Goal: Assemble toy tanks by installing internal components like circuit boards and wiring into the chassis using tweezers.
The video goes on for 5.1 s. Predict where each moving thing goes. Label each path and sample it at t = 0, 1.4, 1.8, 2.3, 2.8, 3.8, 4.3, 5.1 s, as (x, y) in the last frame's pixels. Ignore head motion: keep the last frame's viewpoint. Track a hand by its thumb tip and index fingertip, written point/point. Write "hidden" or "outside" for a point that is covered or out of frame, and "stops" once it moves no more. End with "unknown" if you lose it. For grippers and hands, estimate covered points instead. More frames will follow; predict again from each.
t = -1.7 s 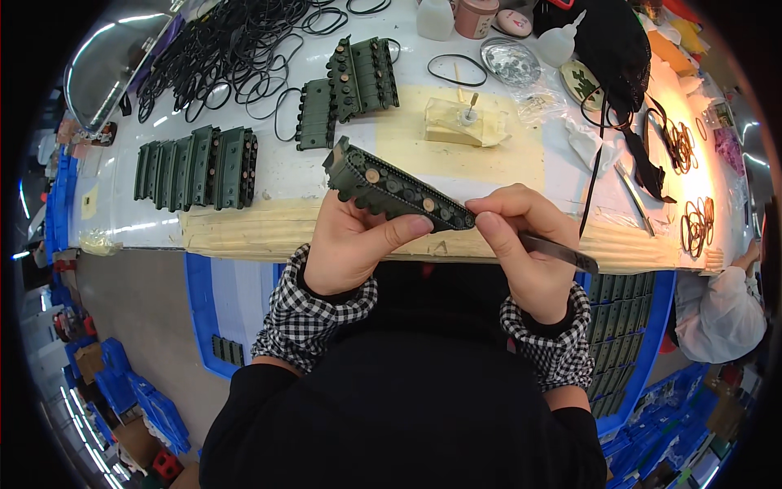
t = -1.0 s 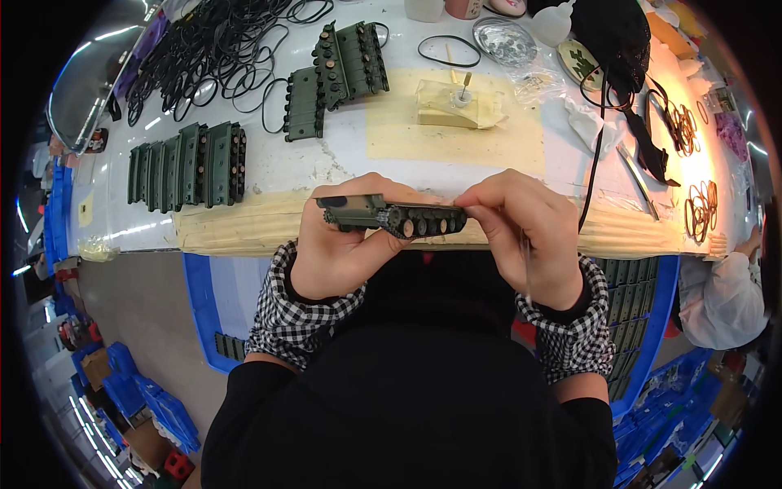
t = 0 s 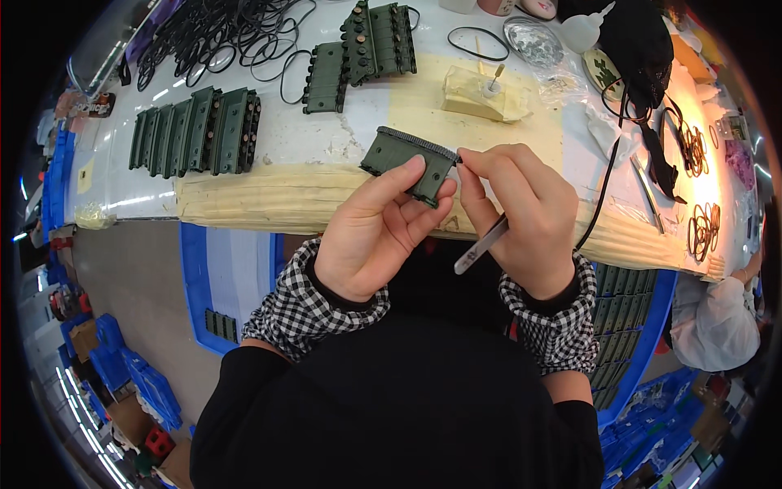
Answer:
green toy tank chassis: (409, 164) (386, 210) (393, 223) (415, 183) (435, 198) (452, 205) (451, 209) (431, 207)
metal tweezers: (486, 240) (547, 224) (534, 251) (526, 242) (526, 222) (553, 208) (551, 214) (532, 242)
left hand: (408, 161)/(430, 158) (413, 243)/(402, 220) (410, 235)/(416, 227) (435, 219)/(450, 188) (435, 240)/(450, 199) (443, 216)/(464, 140) (446, 221)/(465, 155) (426, 170)/(459, 183)
right hand: (467, 173)/(473, 160) (473, 229)/(469, 231) (470, 228)/(465, 221) (448, 234)/(463, 183) (466, 197)/(465, 183) (486, 186)/(468, 178) (484, 190)/(471, 184) (456, 199)/(461, 176)

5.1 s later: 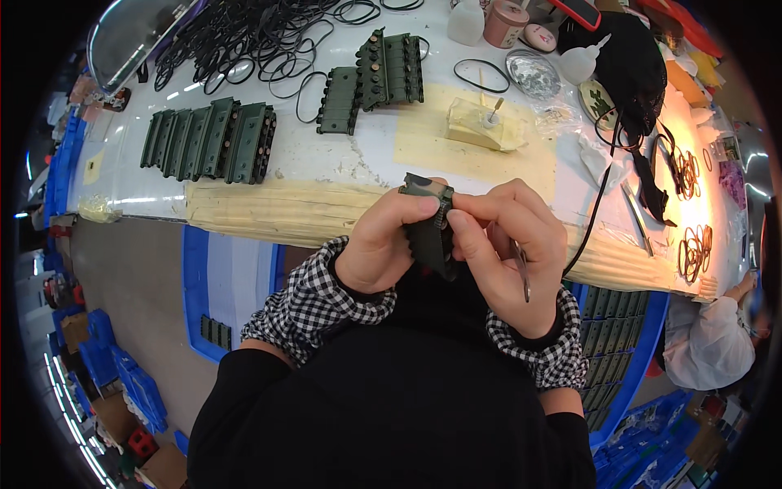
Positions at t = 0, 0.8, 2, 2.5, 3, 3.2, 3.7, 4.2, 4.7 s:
green toy tank chassis: (430, 227) (428, 222) (430, 254) (431, 250) (421, 224) (422, 224) (425, 223) (425, 226) (443, 202)
metal tweezers: (520, 260) (556, 231) (539, 259) (536, 258) (520, 237) (520, 236) (519, 234) (504, 263) (542, 135)
left hand: (427, 193)/(456, 206) (406, 177)/(439, 217) (423, 214)/(454, 251) (421, 207)/(455, 240) (389, 178)/(431, 217) (389, 178)/(433, 214) (392, 176)/(436, 215) (395, 175)/(435, 211) (416, 147)/(444, 184)
right hand: (453, 221)/(458, 199) (634, 244)/(513, 175) (483, 268)/(490, 239) (481, 259)/(487, 231) (476, 237)/(481, 205) (470, 233)/(476, 206) (478, 231)/(482, 205) (450, 245)/(463, 221) (515, 110)/(523, 99)

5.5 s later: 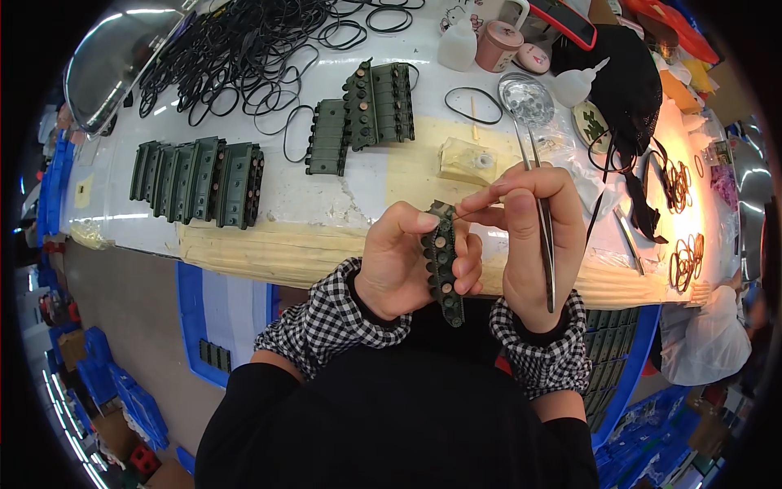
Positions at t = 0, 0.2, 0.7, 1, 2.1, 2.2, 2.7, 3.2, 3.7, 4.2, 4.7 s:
green toy tank chassis: (442, 263) (442, 263) (442, 262) (442, 262) (411, 224) (415, 227) (427, 229) (429, 230) (406, 223) (404, 243) (433, 277)
metal tweezers: (541, 218) (539, 221) (541, 217) (539, 216) (564, 223) (571, 224) (539, 231) (536, 233) (566, 219) (526, 190) (557, 263)
thin glue applicator stick: (470, 210) (470, 211) (471, 211) (470, 209) (523, 166) (501, 199) (473, 224) (470, 224) (515, 166) (487, 161) (487, 161)
left hand: (416, 210)/(459, 252) (418, 210)/(460, 254) (415, 208)/(459, 253) (413, 207)/(458, 253) (424, 235)/(424, 230) (426, 239)/(420, 233) (441, 250)/(423, 228) (442, 252)/(424, 230) (416, 237)/(431, 228) (374, 188)/(408, 229) (417, 224)/(449, 275)
right hand: (514, 190)/(502, 189) (509, 194)/(502, 189) (515, 190)/(505, 189) (515, 189)/(503, 188) (532, 165)/(547, 165) (530, 189)/(538, 186) (505, 201)/(499, 203) (498, 207)/(496, 208) (540, 158)/(542, 162) (494, 165)/(510, 141) (497, 270)/(498, 247)

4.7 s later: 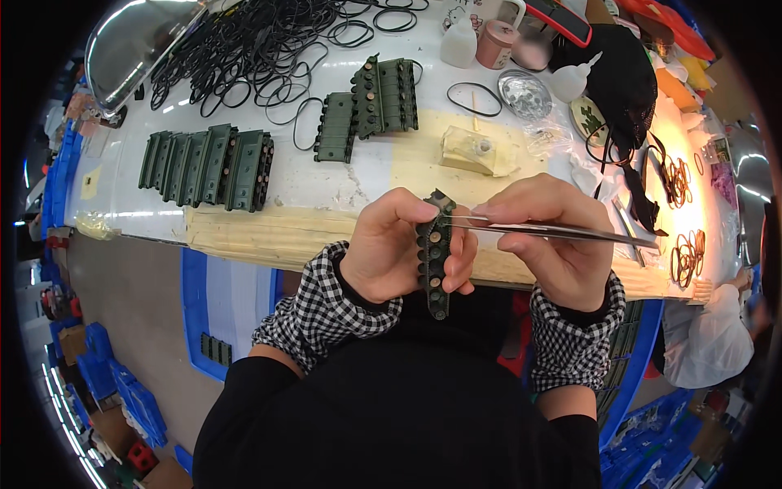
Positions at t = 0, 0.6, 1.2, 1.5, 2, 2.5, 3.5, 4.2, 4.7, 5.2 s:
green toy tank chassis: (435, 253) (444, 264) (449, 265) (450, 261) (459, 278) (457, 279) (447, 275) (458, 270) (435, 264) (460, 282)
metal tweezers: (553, 231) (559, 239) (558, 251) (673, 269) (697, 180) (699, 181) (710, 202) (594, 234) (589, 239) (586, 250)
black rubber track loop: hidden hidden hidden hidden hidden hidden (677, 248) (526, 250) (517, 253) (530, 235)
left hand: (419, 202)/(450, 250) (432, 215)/(461, 261) (432, 215)/(463, 259) (430, 219)/(450, 261) (442, 237)/(457, 276) (440, 240)/(458, 280) (427, 231)/(448, 270) (430, 231)/(505, 247) (398, 219)/(482, 240) (468, 301)/(508, 270)
right hand: (497, 239)/(496, 216) (489, 249)/(506, 231) (491, 253)/(503, 239) (670, 255)/(626, 239) (687, 179)/(691, 187) (691, 184)/(692, 188) (706, 193)/(707, 192) (549, 245)/(537, 250) (556, 247)/(541, 246) (543, 239)/(536, 229)

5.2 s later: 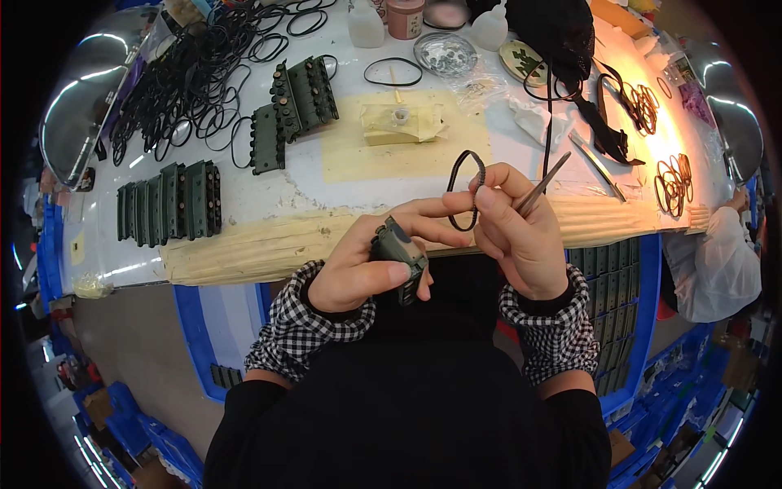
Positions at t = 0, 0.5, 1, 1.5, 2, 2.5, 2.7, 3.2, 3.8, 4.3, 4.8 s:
green toy tank chassis: (398, 257) (359, 264) (344, 259) (341, 255) (351, 256) (391, 226) (406, 228) (420, 244) (405, 215) (405, 213) (408, 221)
metal tweezers: (538, 192) (526, 227) (518, 194) (519, 188) (509, 193) (535, 184) (484, 199) (488, 201) (486, 200) (473, 198) (482, 225)
black rubber track loop: (466, 191) (453, 220) (443, 218) (444, 217) (447, 225) (457, 173) (409, 182) (408, 191) (422, 185) (431, 179) (418, 198)
left hand: (401, 274)/(456, 233) (347, 277)/(422, 244) (303, 228)/(415, 205) (297, 209)/(408, 193) (314, 211)/(417, 199) (368, 195)/(398, 175) (403, 211)/(423, 188) (438, 258)/(412, 185) (431, 241)/(382, 162) (429, 236)/(382, 158) (413, 233)/(396, 169)
right hand: (484, 191)/(476, 184) (480, 207)/(465, 196) (472, 209)/(465, 217) (479, 197)/(457, 216) (464, 205)/(447, 230) (473, 182)/(465, 179) (421, 201)/(424, 196) (423, 206)/(427, 200) (425, 202)/(433, 201) (424, 206)/(434, 208) (425, 218)/(443, 200)

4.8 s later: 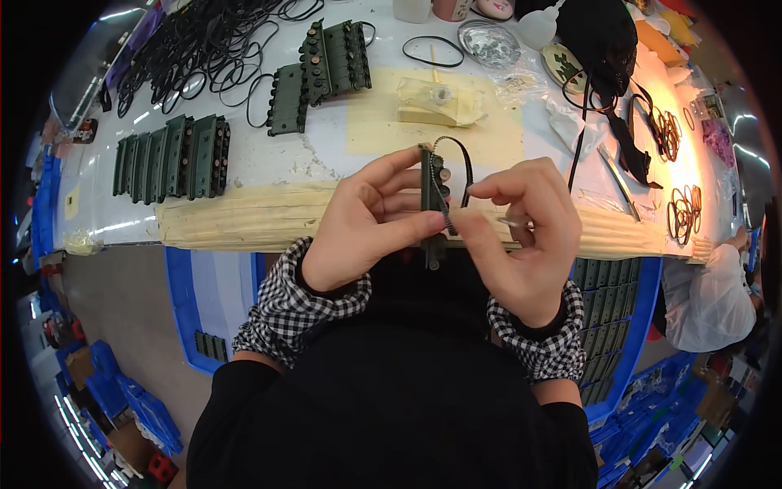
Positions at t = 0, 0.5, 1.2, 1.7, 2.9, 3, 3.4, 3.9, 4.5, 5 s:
green toy tank chassis: (434, 205) (432, 234) (428, 245) (430, 228) (436, 232) (436, 233) (423, 250) (426, 250) stops
metal tweezers: (518, 222) (524, 209) (513, 223) (513, 234) (491, 263) (487, 267) (496, 275) (492, 268) (484, 274) (497, 268)
black rubber track loop: (451, 183) (446, 224) (454, 233) (451, 231) (456, 242) (456, 243) (456, 243) (456, 243) (455, 247) (456, 252)
left hand: (439, 219)/(426, 149) (403, 190)/(462, 187) (438, 215)/(465, 195) (436, 213)/(466, 200) (445, 230)/(468, 207) (447, 233)/(470, 207) (445, 226)/(471, 207) (446, 224)/(472, 205) (443, 222)/(469, 209) (449, 236)/(468, 208)
right hand: (460, 205)/(482, 190) (465, 195)/(460, 170) (461, 196)/(461, 180) (464, 202)/(465, 187) (474, 210)/(472, 202) (476, 215)/(471, 205) (473, 210)/(470, 202) (472, 206)/(474, 201) (470, 213)/(472, 206) (473, 219)/(477, 209)

